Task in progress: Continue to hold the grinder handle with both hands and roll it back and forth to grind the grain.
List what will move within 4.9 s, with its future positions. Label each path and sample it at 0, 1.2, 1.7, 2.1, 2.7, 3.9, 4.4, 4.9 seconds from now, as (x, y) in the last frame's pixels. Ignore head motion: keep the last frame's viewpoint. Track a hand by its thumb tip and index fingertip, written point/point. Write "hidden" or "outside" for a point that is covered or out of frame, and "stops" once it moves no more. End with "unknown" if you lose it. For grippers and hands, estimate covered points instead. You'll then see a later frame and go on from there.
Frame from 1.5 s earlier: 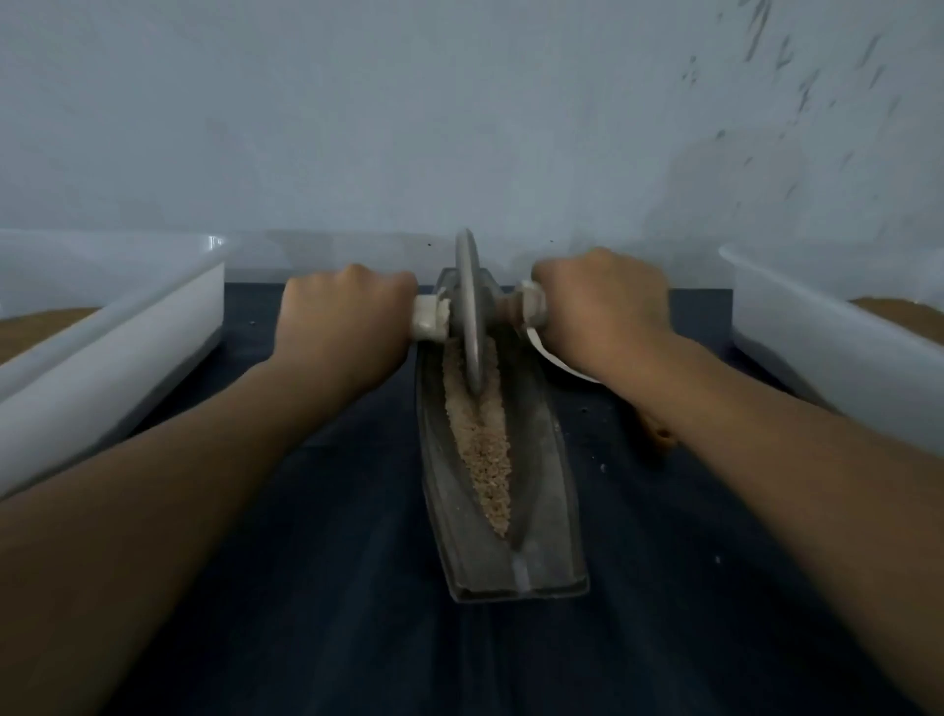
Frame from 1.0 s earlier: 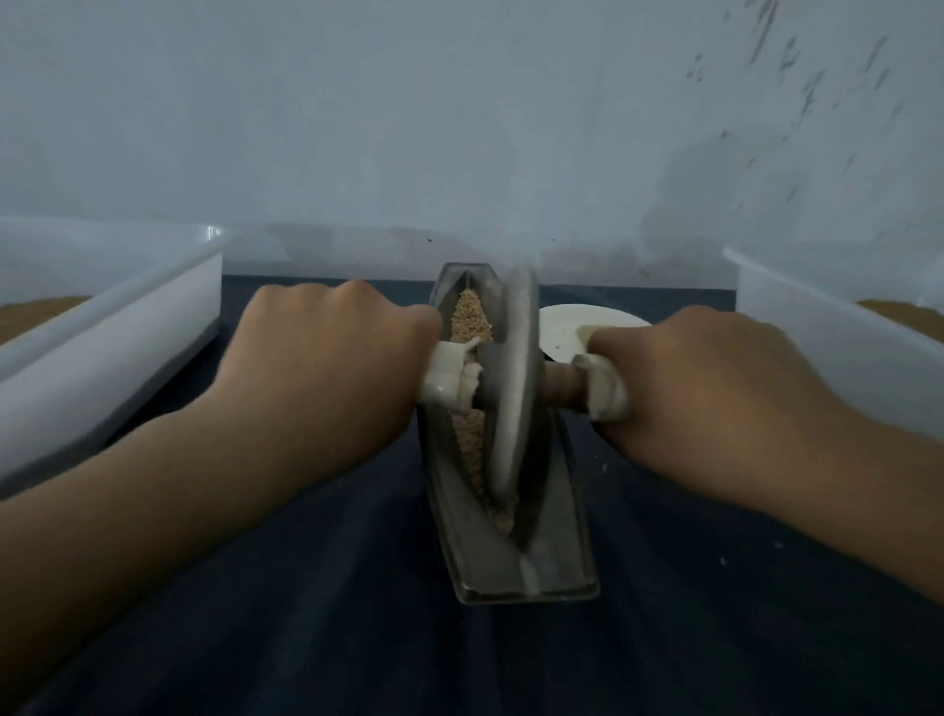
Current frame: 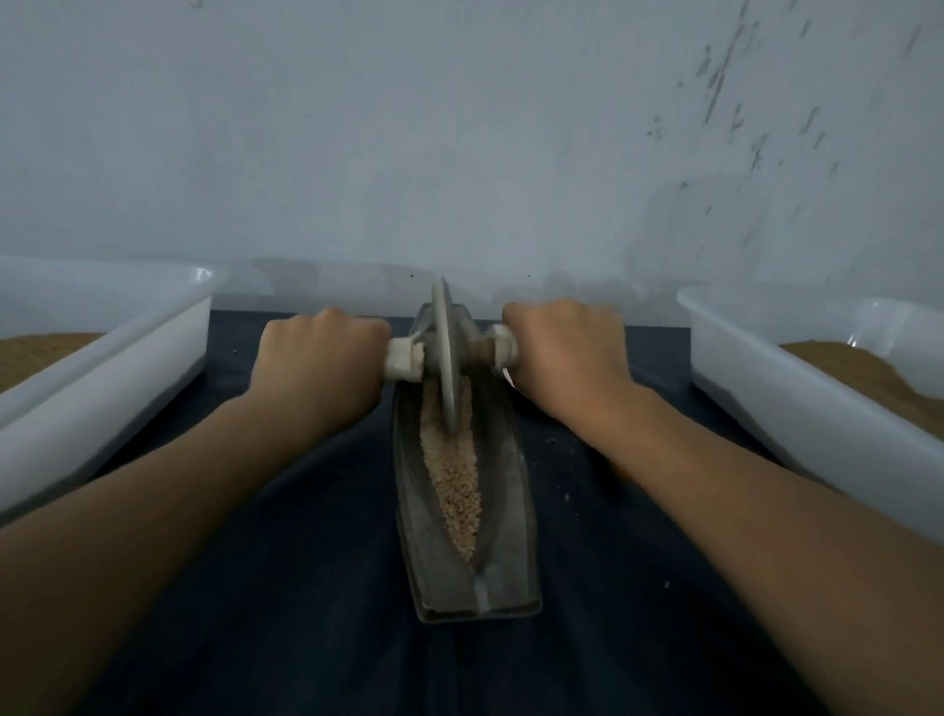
metal grinding wheel with wooden handle: (445, 353) (461, 365) (482, 432) (449, 374) (451, 361) (446, 372) (471, 409) (465, 425)
left hand: (374, 352)/(369, 351) (360, 373)/(357, 366) (348, 432)/(332, 417) (360, 386)/(352, 377) (364, 367)/(357, 359) (369, 391)/(360, 384) (352, 413)/(345, 401) (333, 443)/(330, 416)
right hand: (528, 344)/(525, 341) (524, 368)/(540, 367) (555, 422)/(582, 414) (538, 381)/(550, 378) (533, 361)/(551, 361) (533, 365)/(551, 362) (565, 420)/(591, 417) (584, 430)/(608, 426)

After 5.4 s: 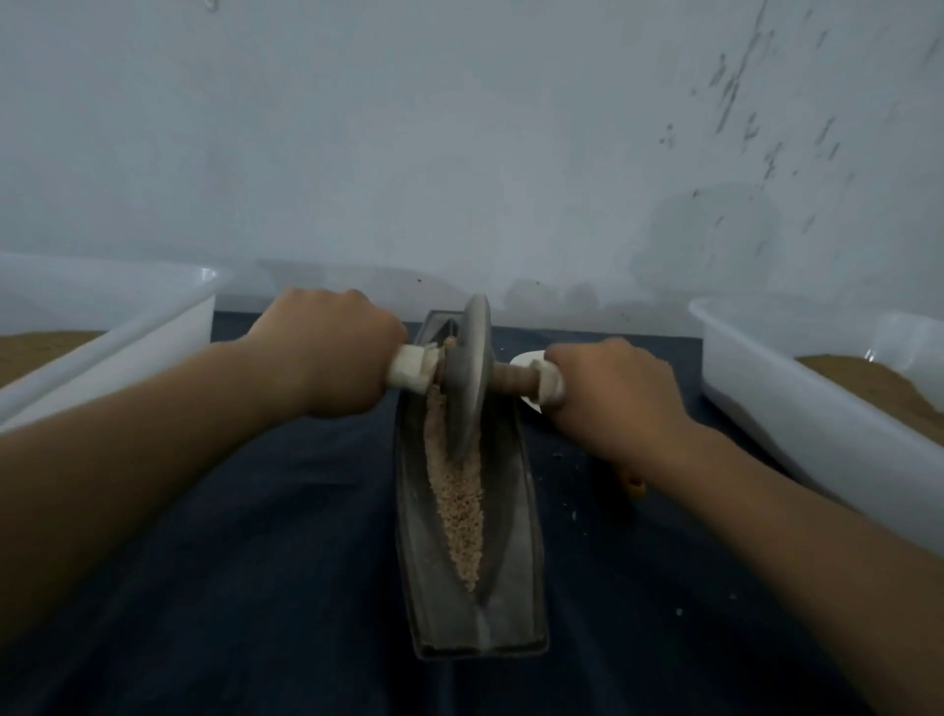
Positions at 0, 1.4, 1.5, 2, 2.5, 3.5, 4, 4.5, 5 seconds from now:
metal grinding wheel with wooden handle: (470, 375) (462, 400) (485, 442) (453, 377) (450, 336) (479, 444) (448, 382) (461, 347) (463, 382)
left hand: (377, 368)/(380, 357) (373, 403)/(359, 396) (354, 436)/(339, 418) (378, 381)/(371, 377) (383, 352)/(380, 346) (344, 450)/(340, 421) (375, 386)/(363, 379) (390, 342)/(382, 336) (371, 386)/(365, 379)
right hand: (545, 383)/(556, 387) (562, 408)/(584, 407) (595, 461)/(616, 445) (536, 384)/(536, 380) (534, 335)/(525, 334) (591, 463)/(608, 440) (537, 384)/(536, 383) (529, 348)/(526, 345) (545, 386)/(548, 378)

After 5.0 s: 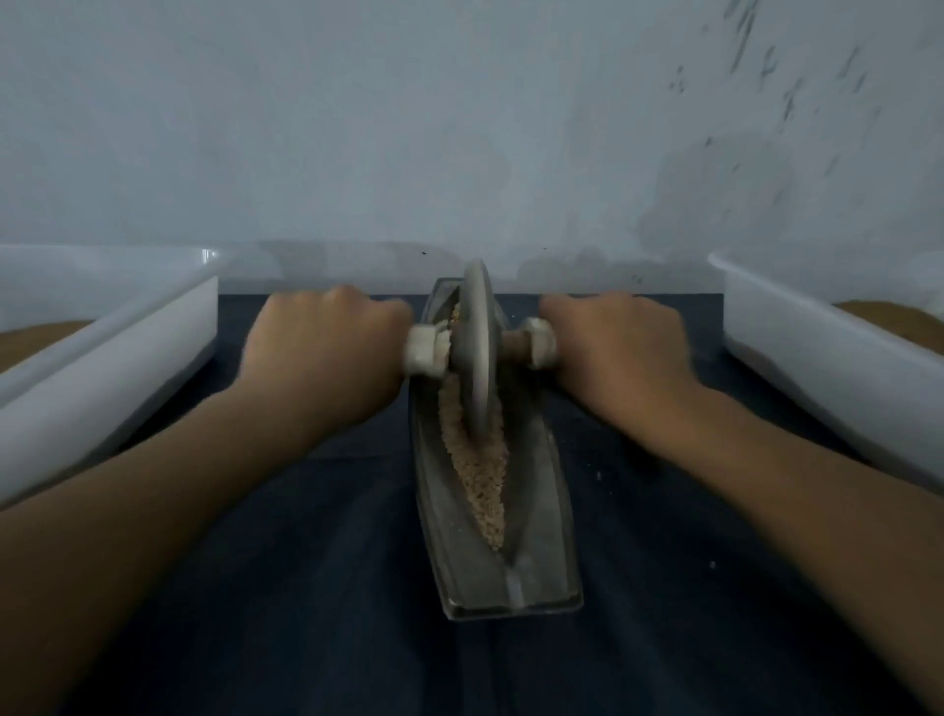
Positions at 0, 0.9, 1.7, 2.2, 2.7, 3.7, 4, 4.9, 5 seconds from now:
metal grinding wheel with wooden handle: (476, 348) (468, 332) (492, 394) (480, 335) (477, 304) (508, 395) (465, 314) (472, 354) (495, 394)
left hand: (382, 358)/(376, 351) (388, 342)/(382, 335) (362, 394)/(354, 381) (399, 319)/(394, 314) (398, 298)/(396, 292) (358, 386)/(363, 375) (393, 321)/(393, 318) (375, 352)/(371, 346) (347, 416)/(332, 394)
right hand: (561, 348)/(565, 340) (566, 341)/(561, 333) (610, 418)/(619, 389) (554, 342)/(558, 335) (546, 318)/(540, 322) (606, 427)/(616, 398) (555, 311)/(543, 312) (552, 353)/(551, 344) (598, 412)/(605, 387)

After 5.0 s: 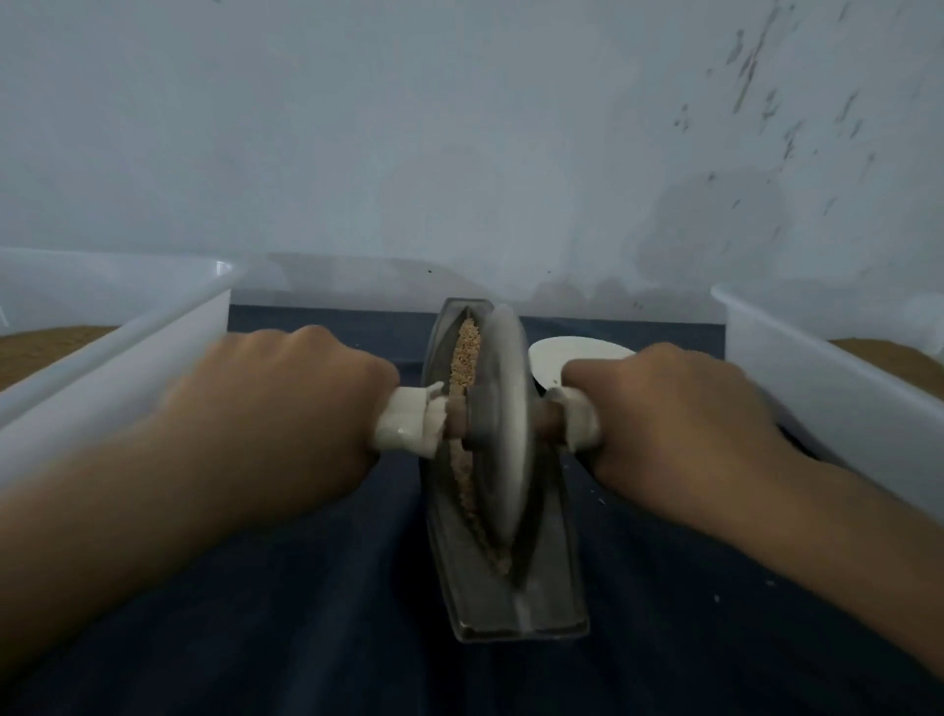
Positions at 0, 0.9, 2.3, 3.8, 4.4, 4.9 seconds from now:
metal grinding wheel with wooden handle: (503, 419) (487, 389) (482, 342) (473, 363) (480, 346) (480, 343)
left hand: (356, 434)/(343, 413) (355, 417)/(355, 404) (387, 343)/(386, 343) (392, 361)/(382, 367) (403, 341)/(394, 337) (397, 346)/(392, 348)
right hand: (604, 440)/(612, 417) (571, 399)/(584, 390) (543, 349)/(547, 346) (556, 364)/(555, 358) (549, 350)/(551, 343) (553, 350)/(555, 343)

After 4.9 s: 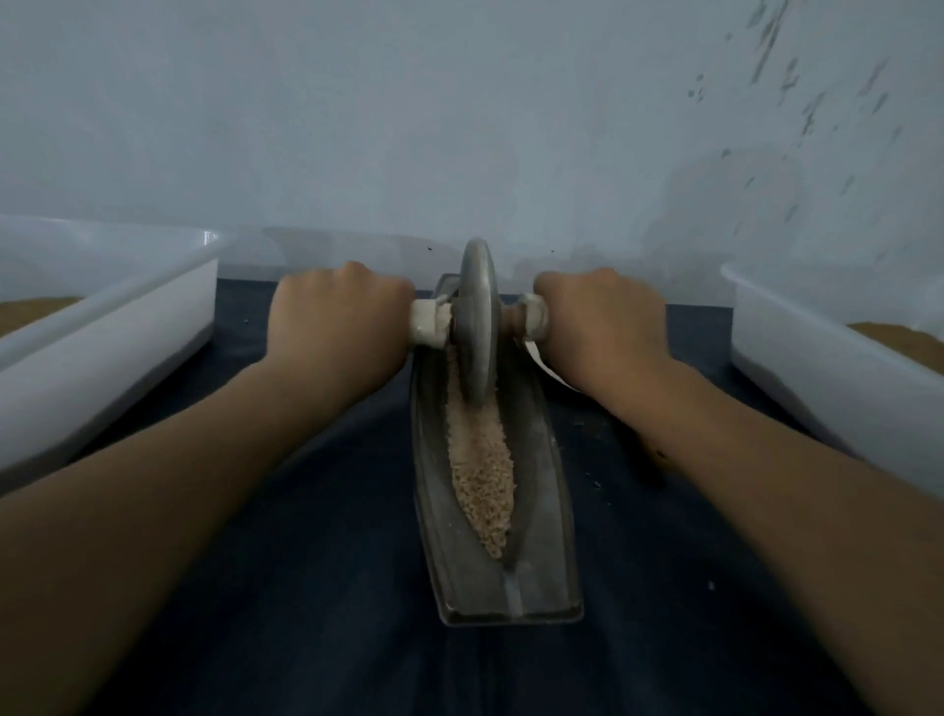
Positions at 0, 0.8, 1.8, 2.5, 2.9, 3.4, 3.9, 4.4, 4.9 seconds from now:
metal grinding wheel with wooden handle: (476, 319) (477, 387) (501, 400) (470, 389) (481, 381) (492, 383) (490, 368) (485, 358) (486, 330)
left hand: (389, 321)/(384, 323) (366, 394)/(354, 393) (358, 391)/(356, 391) (350, 398)/(346, 401) (356, 382)/(358, 385) (360, 364)/(365, 370) (372, 352)/(371, 358) (377, 349)/(372, 353) (388, 317)/(387, 316)
right hand: (552, 328)/(555, 321) (590, 387)/(575, 369) (630, 432)/(629, 404) (601, 384)/(591, 371) (610, 402)/(599, 379) (612, 411)/(602, 389) (599, 392)/(592, 373) (584, 374)/(584, 358) (568, 339)/(571, 328)

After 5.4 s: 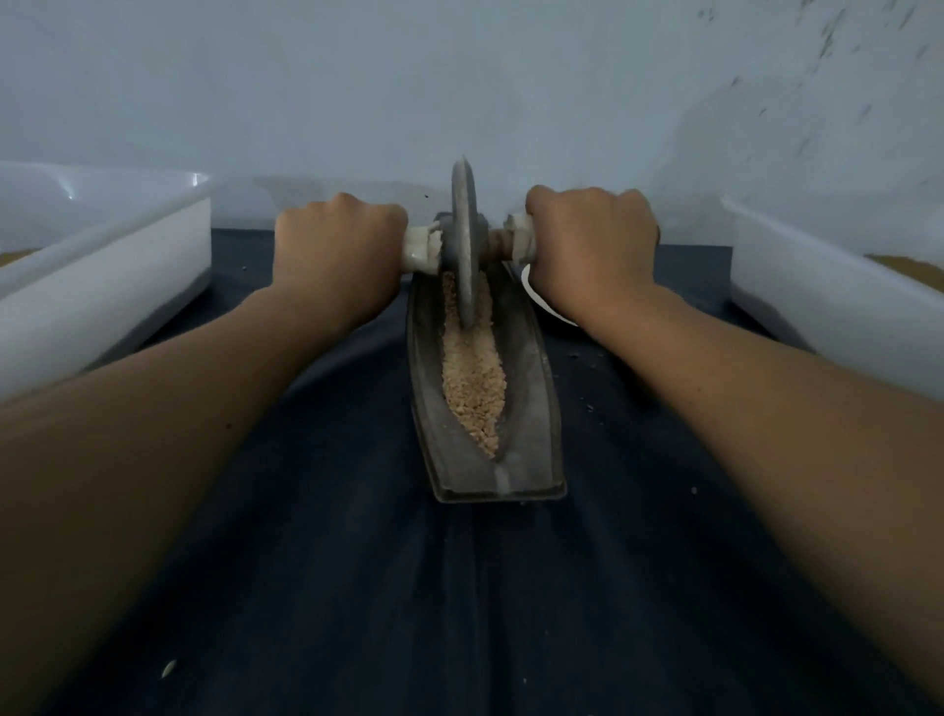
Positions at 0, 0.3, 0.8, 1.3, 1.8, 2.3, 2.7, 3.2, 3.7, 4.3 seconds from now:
metal grinding wheel with wooden handle: (465, 244) (472, 280) (492, 315) (480, 323) (480, 274) (471, 247) (478, 313) (487, 316) (487, 337) (473, 270)
left hand: (376, 248)/(374, 246) (365, 291)/(367, 285) (329, 307)/(333, 300) (338, 329)/(340, 329) (369, 269)/(375, 269) (376, 254)/(375, 250) (339, 334)/(354, 316) (317, 356)/(321, 335) (351, 335)/(348, 330) (379, 266)/(380, 267)
right hand: (571, 247)/(555, 237) (563, 285)/(558, 269) (620, 331)/(628, 301) (617, 335)/(614, 308) (564, 280)/(568, 268) (562, 256)/(555, 247) (596, 331)/(580, 309) (625, 331)/(615, 291) (627, 369)/(618, 326) (562, 272)/(563, 260)

